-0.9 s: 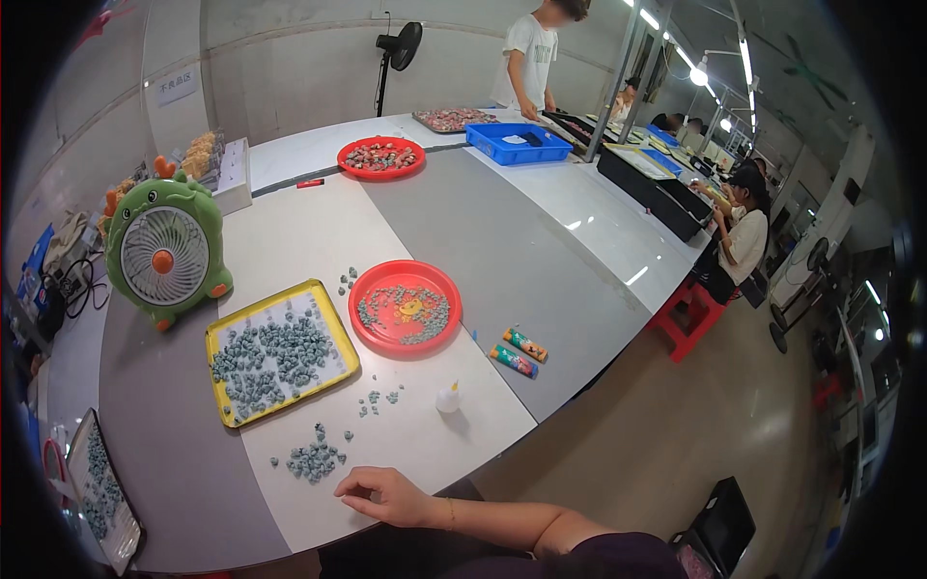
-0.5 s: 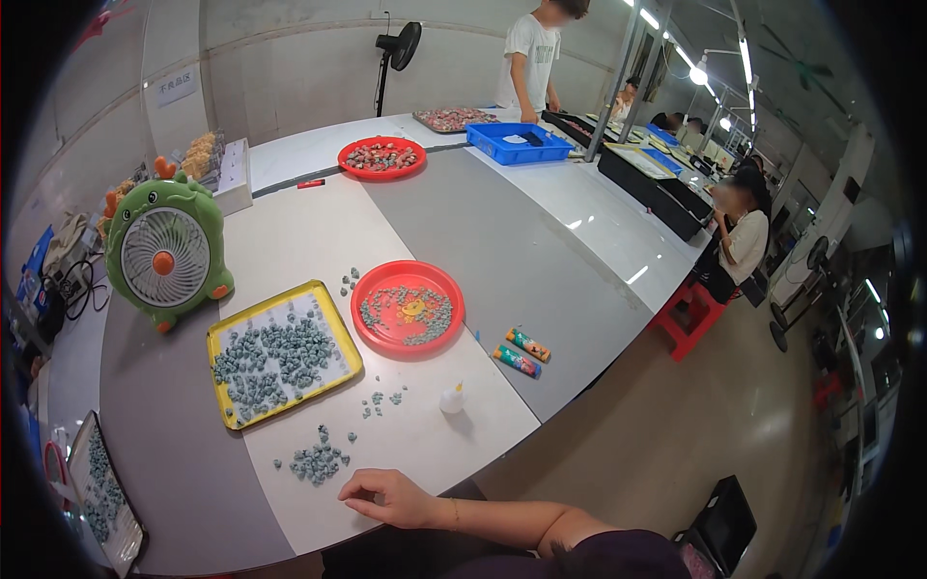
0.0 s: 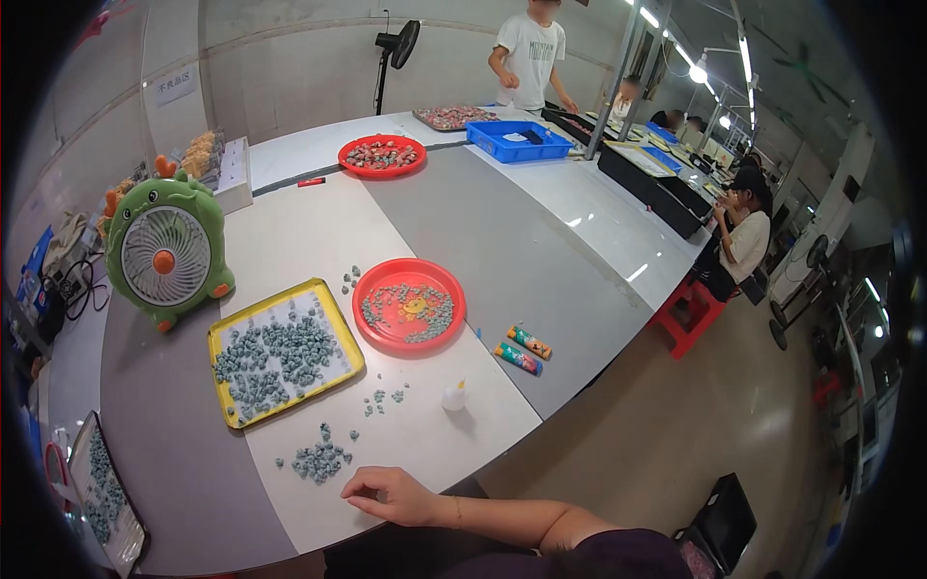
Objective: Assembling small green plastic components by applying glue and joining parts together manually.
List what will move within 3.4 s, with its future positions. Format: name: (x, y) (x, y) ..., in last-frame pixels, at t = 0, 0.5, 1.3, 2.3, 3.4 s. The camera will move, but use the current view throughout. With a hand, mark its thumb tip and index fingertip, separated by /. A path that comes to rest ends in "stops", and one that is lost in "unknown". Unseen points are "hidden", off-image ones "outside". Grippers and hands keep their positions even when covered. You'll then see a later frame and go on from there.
left hand: outside outside outside outside (289, 471)/(285, 461)
right hand: (355, 500)/(350, 497) (354, 500)/(350, 497) (355, 500)/(351, 498) (363, 499)/(357, 497) (377, 492)/(369, 491)

